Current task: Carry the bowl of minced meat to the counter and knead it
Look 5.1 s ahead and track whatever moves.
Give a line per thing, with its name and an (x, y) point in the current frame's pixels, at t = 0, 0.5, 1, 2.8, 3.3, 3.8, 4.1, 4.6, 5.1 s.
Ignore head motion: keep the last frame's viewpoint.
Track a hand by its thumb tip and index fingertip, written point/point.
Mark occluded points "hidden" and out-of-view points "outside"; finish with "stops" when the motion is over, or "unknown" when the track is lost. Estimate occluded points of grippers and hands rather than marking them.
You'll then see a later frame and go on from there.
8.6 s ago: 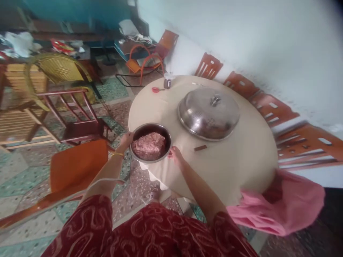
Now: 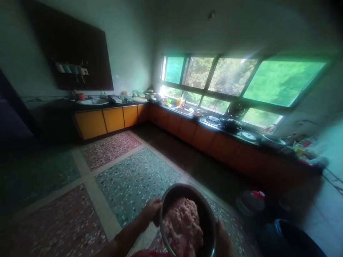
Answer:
round steel bowl: (188, 222) (169, 140) (167, 120) (166, 103) stops
pink minced meat: (183, 227) (167, 141) (165, 120) (166, 103) stops
left hand: (165, 203)/(161, 207) (159, 135)/(156, 139) (161, 115)/(159, 117) (165, 102)/(166, 103) (169, 103)/(168, 104) unknown

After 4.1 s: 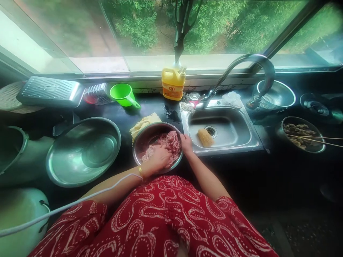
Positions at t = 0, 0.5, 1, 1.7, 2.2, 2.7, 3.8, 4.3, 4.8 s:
left hand: (172, 159)/(169, 158) (161, 150)/(161, 150) (158, 137)/(160, 145) (163, 160)/(164, 164) (153, 149)/(156, 148) (162, 137)/(163, 144) (151, 157)/(157, 148) unknown

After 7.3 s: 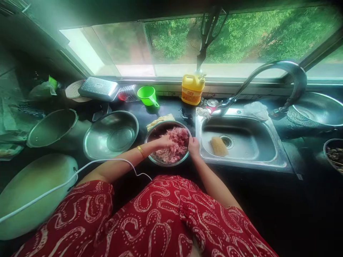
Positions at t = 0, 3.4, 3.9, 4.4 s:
left hand: (177, 151)/(178, 139) (175, 147)/(178, 146) (168, 142)/(171, 139) (178, 143)/(177, 143)

